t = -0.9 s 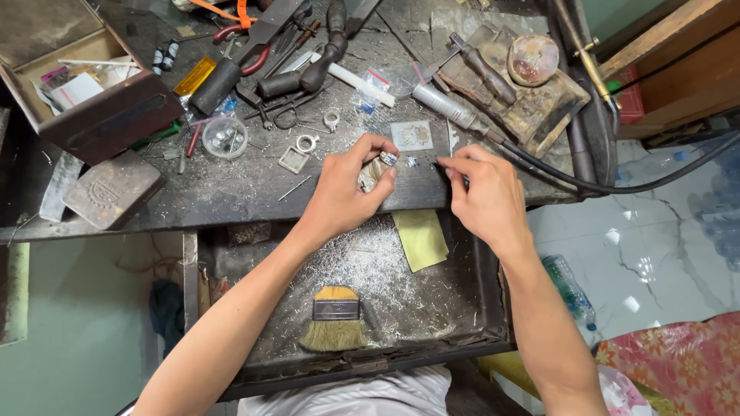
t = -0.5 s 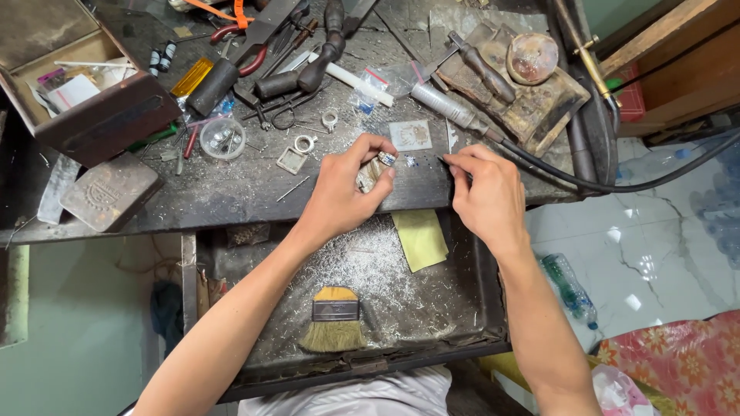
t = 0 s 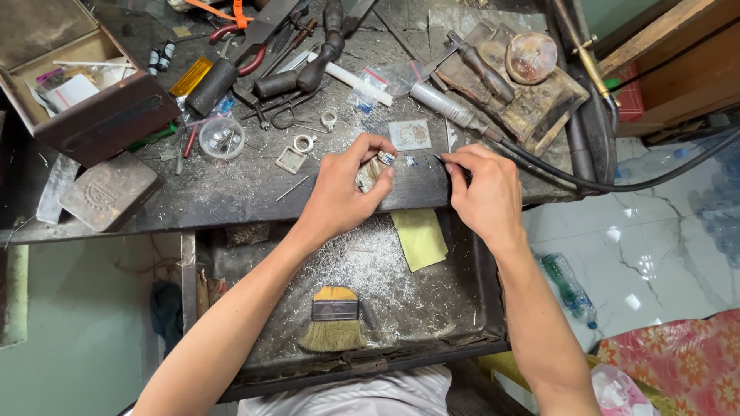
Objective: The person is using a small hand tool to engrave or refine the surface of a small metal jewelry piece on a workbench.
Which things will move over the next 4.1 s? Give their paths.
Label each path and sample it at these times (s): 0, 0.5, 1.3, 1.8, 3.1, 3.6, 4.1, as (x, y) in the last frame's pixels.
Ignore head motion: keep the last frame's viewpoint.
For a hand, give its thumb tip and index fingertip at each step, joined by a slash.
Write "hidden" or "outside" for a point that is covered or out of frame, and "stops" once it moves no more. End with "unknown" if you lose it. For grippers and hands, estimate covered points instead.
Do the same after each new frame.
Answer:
small dark hand tool: (443, 159) (444, 158) (444, 160) (445, 160) (413, 185) stops
right hand: (451, 164)/(441, 158) (453, 162)/(443, 155) (455, 167)/(441, 157) (456, 165)/(444, 156) (414, 181)/(394, 167) stops

